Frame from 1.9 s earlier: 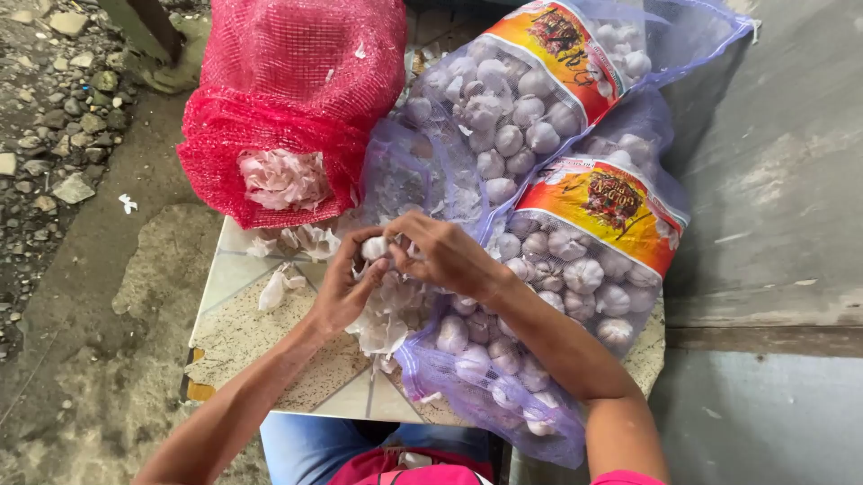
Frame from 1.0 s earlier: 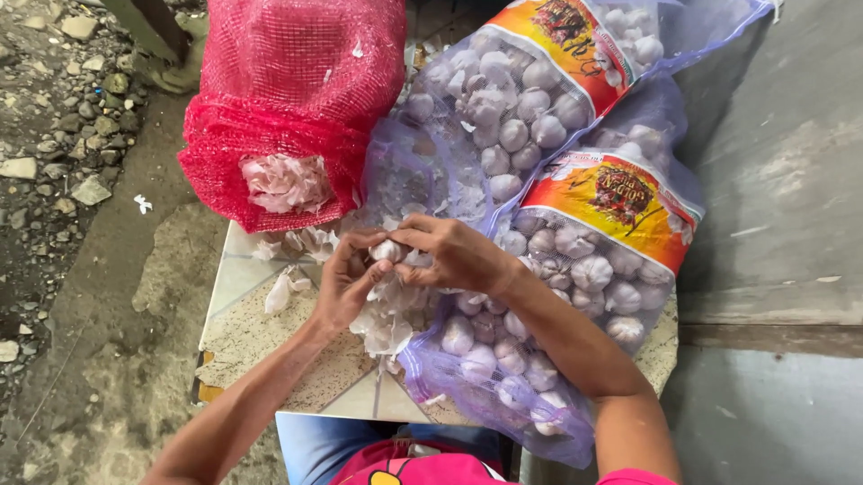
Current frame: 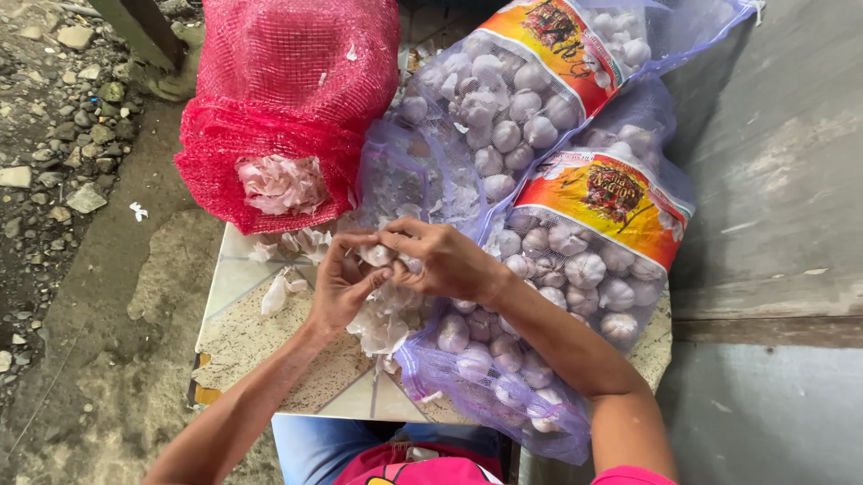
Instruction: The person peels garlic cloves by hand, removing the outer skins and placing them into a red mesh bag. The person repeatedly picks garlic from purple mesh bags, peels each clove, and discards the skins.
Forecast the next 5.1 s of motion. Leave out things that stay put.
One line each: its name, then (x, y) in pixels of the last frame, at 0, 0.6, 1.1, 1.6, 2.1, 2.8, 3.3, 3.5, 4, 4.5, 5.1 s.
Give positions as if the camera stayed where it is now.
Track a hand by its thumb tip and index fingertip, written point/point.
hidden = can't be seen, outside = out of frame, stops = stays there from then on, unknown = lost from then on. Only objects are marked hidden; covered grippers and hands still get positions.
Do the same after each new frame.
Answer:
left hand: (389, 273)/(373, 244) (388, 272)/(367, 256) (385, 271)/(367, 254) (387, 269)/(365, 250) (376, 261)/(364, 241) (385, 268)/(371, 246) (379, 264)/(365, 242) (380, 263)/(368, 240) (388, 271)/(374, 246) stops
right hand: (398, 262)/(374, 243) (387, 275)/(363, 246) (398, 260)/(366, 235) (396, 258)/(366, 236) (382, 262)/(368, 247) (392, 247)/(393, 252) (390, 257)/(380, 243) (388, 267)/(378, 241) (396, 265)/(383, 249) (397, 261)/(382, 248) (394, 249)/(376, 231)

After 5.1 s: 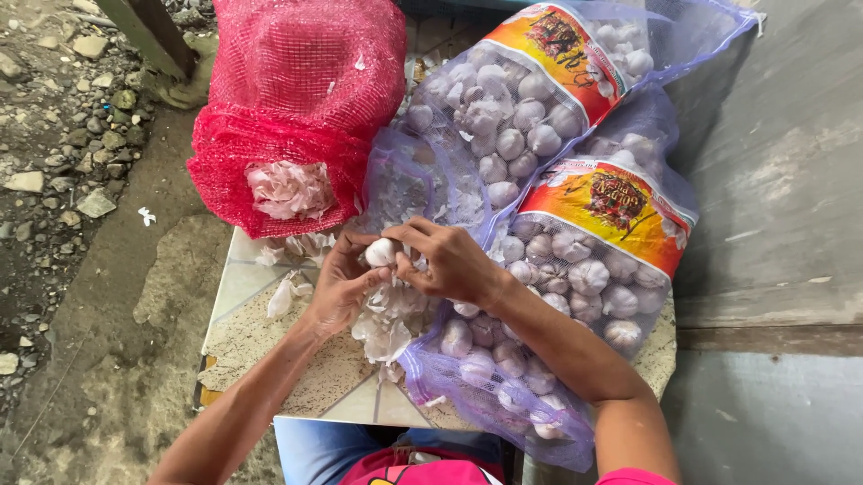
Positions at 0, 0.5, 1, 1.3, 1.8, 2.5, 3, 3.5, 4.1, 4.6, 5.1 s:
white garlic bulb: (382, 252) (381, 250) (380, 251) (361, 239) (392, 209) (397, 225) (402, 225) (391, 233) (400, 215) stops
left hand: (392, 272)/(378, 241) (383, 267)/(375, 235) (389, 271)/(375, 238) (364, 254)/(362, 217) (407, 205)/(402, 197) (391, 225)/(405, 213) (407, 233)/(416, 211) (403, 228)/(401, 221) (388, 218)/(406, 195) (401, 217)/(399, 201) (402, 223)/(395, 204)
right hand: (400, 253)/(383, 235) (397, 266)/(383, 232) (401, 261)/(381, 236) (394, 250)/(385, 221) (408, 224)/(408, 201) (400, 244)/(406, 210) (416, 234)/(403, 212) (410, 244)/(394, 220) (402, 234)/(407, 203) (410, 227)/(406, 216) (419, 220)/(412, 219)

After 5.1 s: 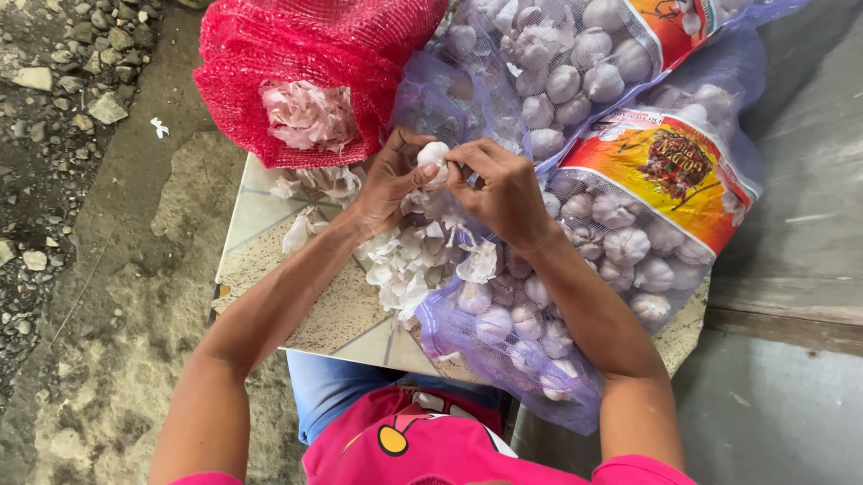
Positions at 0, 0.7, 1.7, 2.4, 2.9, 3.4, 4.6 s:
left hand: (432, 163)/(426, 141) (445, 174)/(429, 148) (448, 180)/(441, 150) (442, 176)/(435, 153) (431, 167)/(422, 150) (440, 171)/(426, 151) (419, 152)/(435, 138)
right hand: (452, 163)/(446, 162) (446, 171)/(448, 172) (464, 160)/(453, 151) (465, 164)/(442, 150) (448, 172)/(455, 164) (459, 172)/(464, 178) (444, 161)/(436, 158)

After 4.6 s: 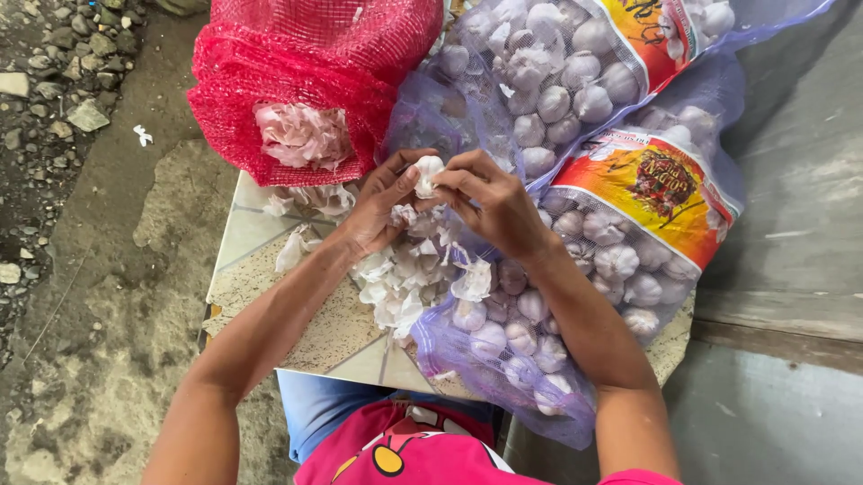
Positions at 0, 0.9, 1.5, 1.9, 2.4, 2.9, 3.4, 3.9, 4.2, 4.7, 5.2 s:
white garlic bulb: (427, 175) (420, 167) (440, 178) (441, 190) (424, 185) (408, 191) (420, 180) (414, 187) (421, 183) (427, 188) (439, 187)
left hand: (414, 172)/(429, 157) (399, 154)/(422, 146) (424, 184)/(432, 159) (450, 210)/(449, 169) (427, 181)/(441, 167) (422, 185)/(421, 181) (424, 176)/(430, 167) (426, 185)/(424, 181) (408, 175)/(426, 168) (444, 204)/(436, 176) (444, 203)/(431, 177)
right hand: (440, 183)/(432, 180) (442, 206)/(444, 210) (445, 191)/(449, 164) (460, 182)/(456, 187) (457, 178)/(453, 177) (455, 178)/(450, 177) (444, 187)/(451, 173) (443, 189)/(448, 171) (430, 204)/(439, 173) (447, 185)/(452, 184) (433, 202)/(434, 167)

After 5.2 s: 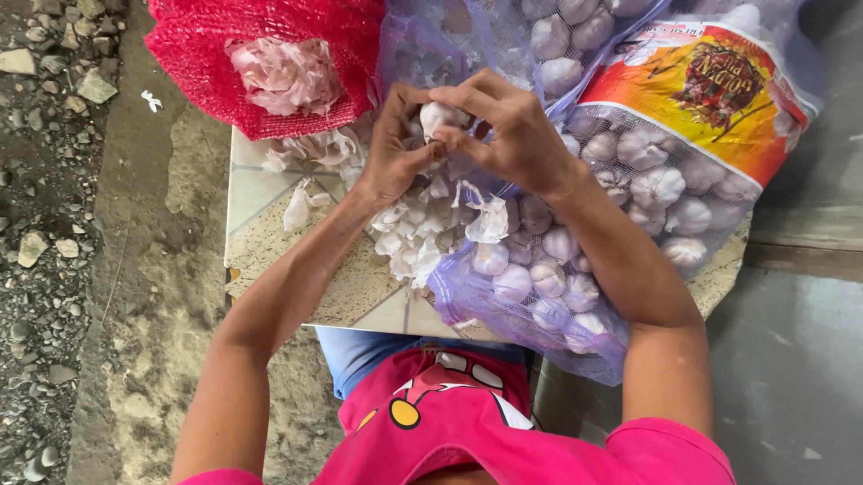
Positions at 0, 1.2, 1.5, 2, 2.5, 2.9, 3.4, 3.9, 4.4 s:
white garlic bulb: (442, 119) (432, 107) (426, 98) (439, 105) (442, 108) (442, 111) (444, 112) (438, 103) (439, 117)
left hand: (450, 136)/(432, 108) (424, 112)/(430, 90) (411, 100)/(430, 86) (431, 121)/(437, 96) (438, 130)/(435, 91) (440, 130)/(439, 95) (433, 128)/(437, 93) (428, 121)/(429, 84) (432, 129)/(425, 103)
right hand: (436, 137)/(433, 95) (456, 93)/(454, 77) (444, 119)/(448, 82) (437, 131)/(451, 88) (453, 121)/(450, 88) (453, 117)/(456, 95) (480, 79)/(473, 82) (453, 105)/(458, 69) (460, 120)/(455, 97)

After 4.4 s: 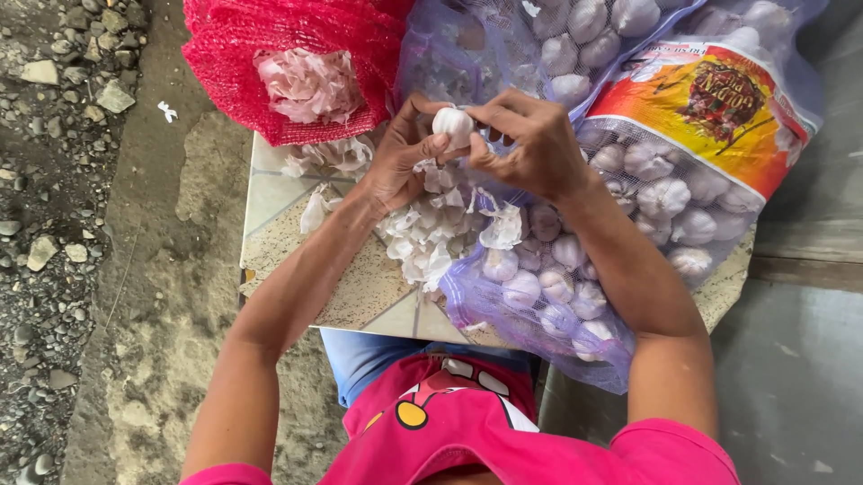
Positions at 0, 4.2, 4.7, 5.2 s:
white garlic bulb: (453, 128) (489, 89) (459, 93) (459, 114)
left hand: (446, 139)/(440, 115) (483, 91)/(498, 67) (463, 92)/(468, 76) (485, 101)/(477, 95)

